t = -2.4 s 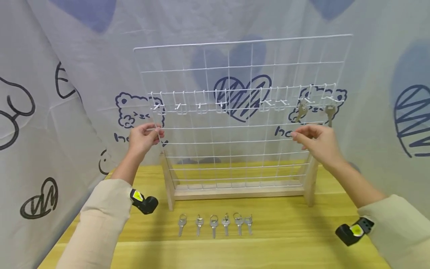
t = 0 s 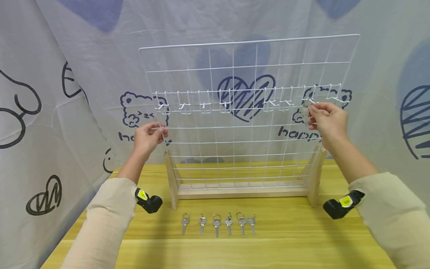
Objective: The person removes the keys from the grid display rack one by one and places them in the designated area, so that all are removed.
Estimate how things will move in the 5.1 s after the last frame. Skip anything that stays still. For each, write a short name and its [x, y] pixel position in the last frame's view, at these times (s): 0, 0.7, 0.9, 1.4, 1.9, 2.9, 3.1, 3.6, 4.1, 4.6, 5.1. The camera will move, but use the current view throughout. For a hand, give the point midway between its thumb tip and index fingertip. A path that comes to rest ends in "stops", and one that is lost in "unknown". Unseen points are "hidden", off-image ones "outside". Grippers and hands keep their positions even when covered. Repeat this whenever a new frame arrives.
silver key with ring: [304, 113] [303, 114] [304, 114] [303, 114] [306, 118] [303, 131] [294, 144] [277, 175] [271, 201] [271, 216] [269, 219]
right hand: [302, 109] [299, 110] [300, 110] [298, 110] [301, 110] [298, 124] [290, 137] [275, 167] [271, 193] [269, 207] [269, 212]

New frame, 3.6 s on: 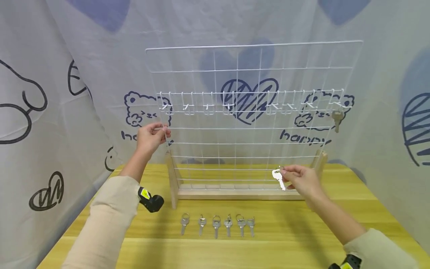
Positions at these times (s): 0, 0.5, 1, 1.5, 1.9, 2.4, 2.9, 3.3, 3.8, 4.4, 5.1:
silver key with ring: [278, 177] [272, 203] [271, 218] [269, 221] [268, 222] [265, 222] stops
right hand: [276, 169] [271, 195] [269, 209] [269, 214] [267, 215] [264, 216] [263, 220] [264, 220] [263, 220] [263, 221] [276, 187]

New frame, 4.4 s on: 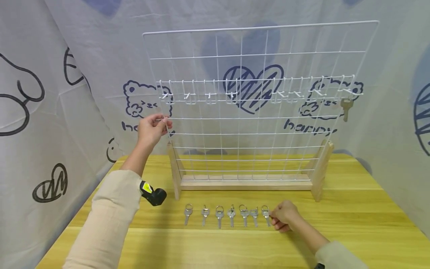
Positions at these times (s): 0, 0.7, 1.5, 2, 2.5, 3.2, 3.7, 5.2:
silver key with ring: [347, 107] [347, 107] [347, 107] [347, 107] [347, 107] [343, 107] [348, 108] [322, 141]
right hand: [266, 212] [279, 179] [317, 145] [344, 114] [343, 101] [339, 98] [345, 100] [318, 132]

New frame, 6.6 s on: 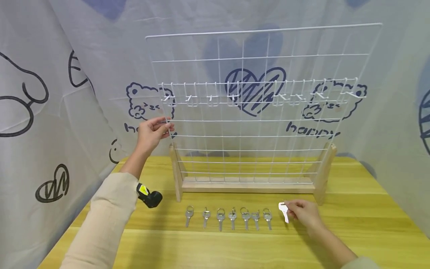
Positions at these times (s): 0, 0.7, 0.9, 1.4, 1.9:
silver key with ring: [284, 210] [283, 218] stops
right hand: [281, 202] [279, 208] [279, 208] [280, 210] [282, 213]

